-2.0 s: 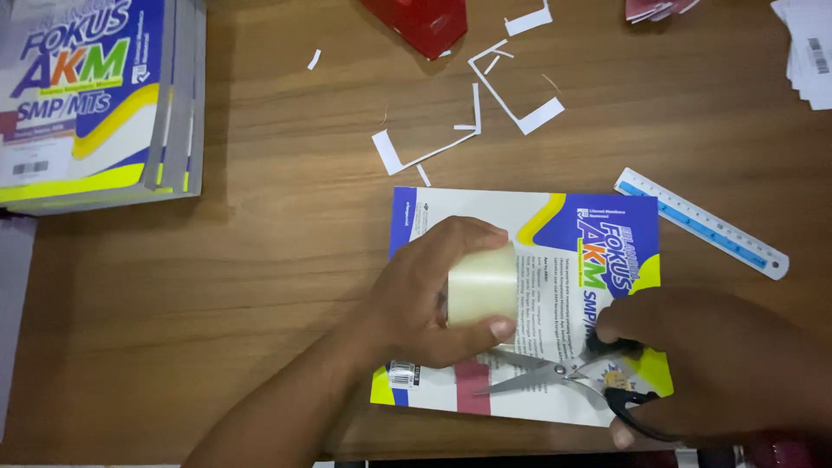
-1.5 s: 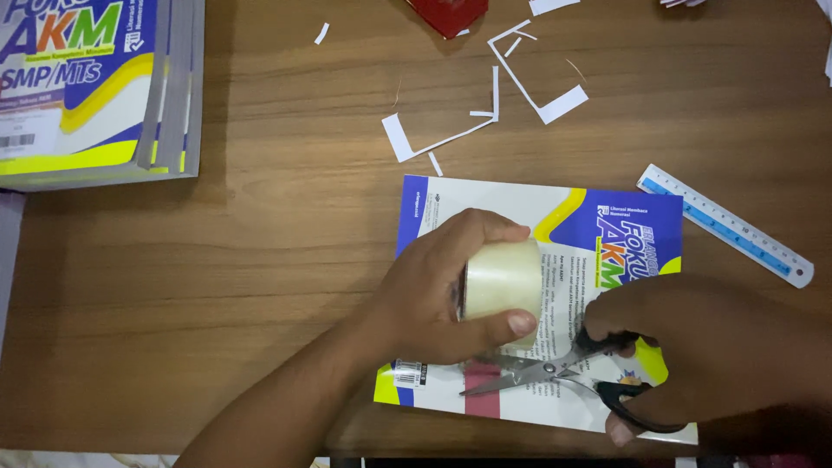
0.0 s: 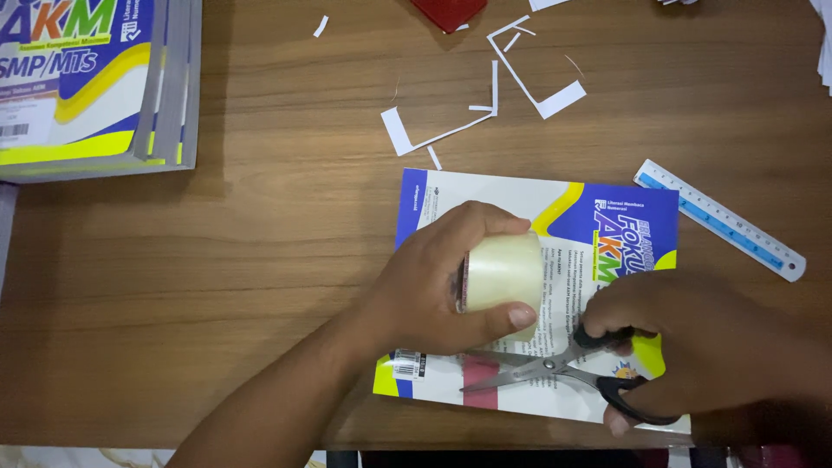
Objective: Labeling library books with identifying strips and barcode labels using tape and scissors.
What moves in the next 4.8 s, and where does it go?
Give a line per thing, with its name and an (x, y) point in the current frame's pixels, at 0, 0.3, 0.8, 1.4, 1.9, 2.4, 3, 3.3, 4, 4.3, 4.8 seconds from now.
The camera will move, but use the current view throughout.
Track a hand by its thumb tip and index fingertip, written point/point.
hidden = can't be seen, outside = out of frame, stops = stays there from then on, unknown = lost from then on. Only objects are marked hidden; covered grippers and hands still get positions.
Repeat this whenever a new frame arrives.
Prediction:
roll of clear packing tape: (501, 281) (500, 282) (502, 281) (505, 283) (494, 274) (491, 273) (630, 103) (639, 105) (644, 93) stops
black-handled scissors: (564, 367) (563, 365) (563, 363) (563, 359) (567, 385) (640, 270) (742, 119) (721, 123) (716, 130) stops
left hand: (524, 317)/(521, 237) (525, 319)/(521, 237) (528, 318)/(522, 238) (525, 322)/(524, 237) (516, 309)/(515, 228) (516, 346)/(502, 214) (685, 160)/(716, 33) (704, 190)/(731, 87) (451, 397)/(466, 352) (449, 400)/(456, 367) (453, 345)/(446, 342)
right hand: (618, 428)/(610, 361) (617, 430)/(619, 359) (613, 426)/(631, 362) (620, 396)/(623, 359) (613, 428)/(605, 375) (672, 325)/(656, 244) (742, 140)/(748, 115) (722, 145)/(731, 118) (516, 400)/(521, 375) (537, 360)/(542, 357) (565, 301)/(552, 290)

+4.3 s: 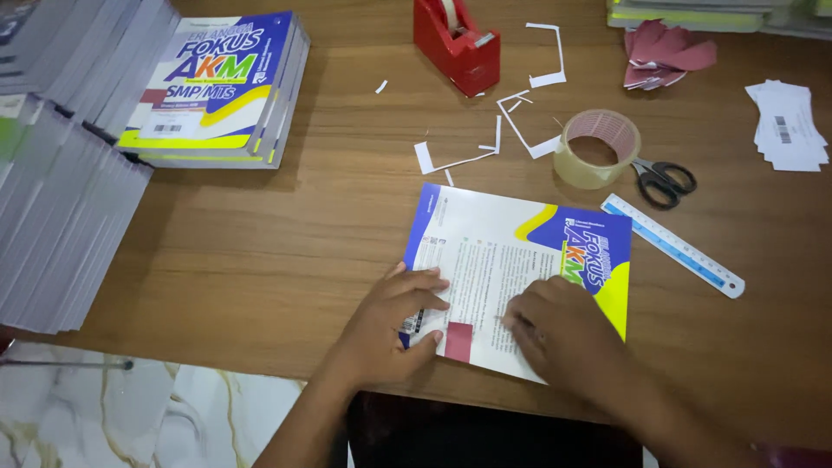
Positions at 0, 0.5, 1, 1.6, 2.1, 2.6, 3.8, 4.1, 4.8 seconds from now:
Fokus AKM book with a red spine strip: (519, 285) (520, 286) (517, 286) (517, 267) (527, 263) stops
left hand: (435, 339)/(444, 314) (444, 300)/(439, 298) (476, 203)/(476, 181) (459, 189)/(454, 184) stops
right hand: (510, 324)/(515, 324) (534, 279)/(527, 275) (503, 166)/(504, 159) (525, 285)/(520, 268) (479, 300)/(502, 303) (467, 330)/(488, 287) (507, 291)/(524, 300) (500, 300)/(520, 303) (497, 300)/(527, 320)

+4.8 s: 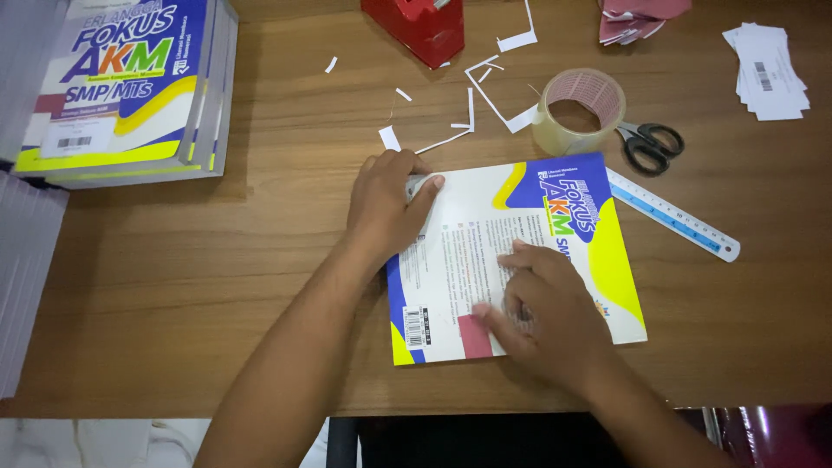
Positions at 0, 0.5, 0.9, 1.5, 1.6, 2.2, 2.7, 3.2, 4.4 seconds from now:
Fokus AKM book with a red spine strip: (511, 259) (507, 262) (516, 268) (545, 329) (540, 334) (521, 303) (510, 288) (524, 269) (572, 176)
blue and white ruler: (670, 213) (670, 213) (670, 213) (670, 213) (670, 213) (670, 213) (670, 213) (670, 213) (775, 119)
left hand: (434, 182)/(426, 178) (499, 270)/(488, 258) (539, 366)/(532, 320) (288, 433)/(349, 387) (338, 363)/(385, 359) (417, 280)/(403, 280) (431, 336)/(423, 259) (443, 242)/(438, 218) (696, 165)/(714, 124)
right hand: (486, 305)/(520, 324) (578, 332)/(598, 348) (688, 366)/(712, 391) (669, 433)/(697, 301) (661, 421)/(661, 328) (607, 322)/(605, 285) (552, 348)/(572, 266) (614, 283)/(631, 209) (828, 92)/(831, 98)

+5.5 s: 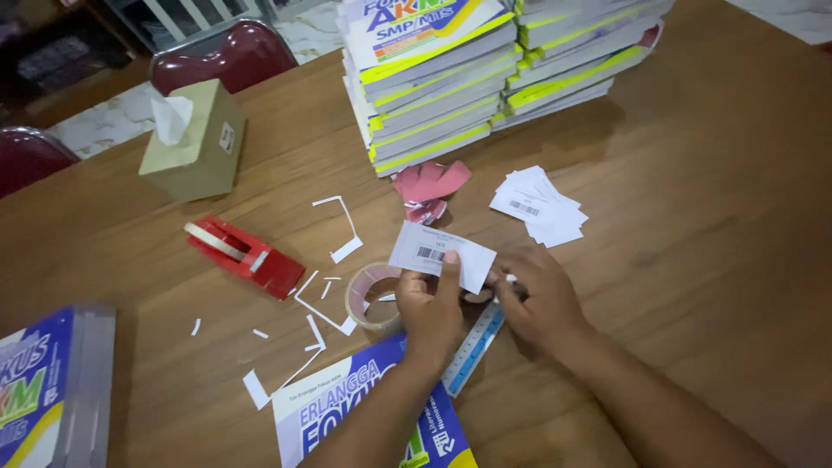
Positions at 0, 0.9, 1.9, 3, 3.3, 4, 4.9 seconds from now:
black-handled scissors: (481, 289) (545, 228) (554, 249) (284, 326) stops
white barcode label: (442, 256) (484, 303) (472, 280) (208, 321) (226, 319) (238, 332) (239, 334)
left hand: (452, 257)/(452, 262) (477, 311)/(481, 306) (498, 291)/(506, 286) (204, 319)/(224, 311) (216, 313)/(236, 313) (234, 317)/(255, 315) (236, 317)/(260, 319)
right hand: (491, 276)/(486, 267) (542, 255)/(544, 233) (521, 281)/(526, 271) (246, 374)/(254, 349) (256, 364)/(266, 353) (239, 363)/(250, 356) (244, 362)/(251, 353)

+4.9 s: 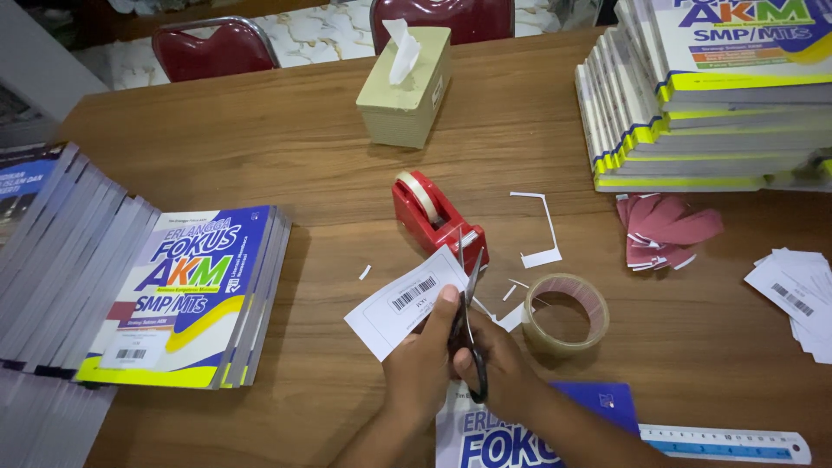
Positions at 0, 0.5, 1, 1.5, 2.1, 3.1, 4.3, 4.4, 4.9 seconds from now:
black-handled scissors: (467, 319) (464, 319) (464, 325) (461, 324) (459, 320) (454, 318) stops
white barcode label: (408, 302) (406, 301) (401, 292) (396, 288) (393, 286) (384, 290) stops
left hand: (445, 297)/(452, 303) (440, 299)/(448, 305) (440, 296)/(437, 287) (435, 296)/(434, 283) (433, 295)/(432, 280) (426, 296)/(427, 285) (425, 289)/(421, 283) stops
right hand: (457, 354)/(434, 334) (461, 358)/(431, 340) (457, 357)/(451, 358) (448, 359)/(452, 362) (445, 358)/(452, 362) (437, 361)/(450, 360) (435, 365)/(448, 368) stops

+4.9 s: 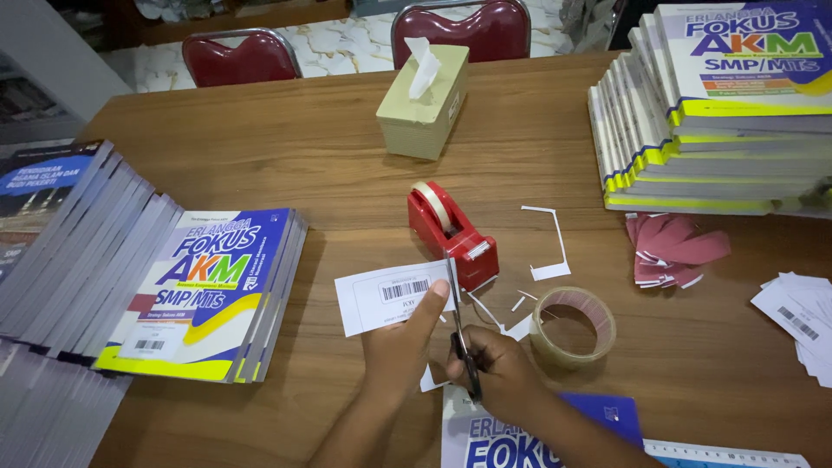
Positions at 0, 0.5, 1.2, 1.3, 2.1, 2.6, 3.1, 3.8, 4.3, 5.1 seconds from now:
white barcode label: (395, 296) (394, 298) (413, 302) (412, 302) (411, 302) (409, 301) (409, 301) (409, 301) (404, 287) (416, 268)
left hand: (437, 291)/(432, 289) (436, 290)/(436, 299) (453, 304)/(451, 316) (452, 304)/(450, 313) (451, 303)/(449, 314) (448, 303)/(444, 306) (449, 302)/(447, 307) (451, 302)/(447, 310) (445, 299)/(444, 298) (436, 290)/(437, 226)

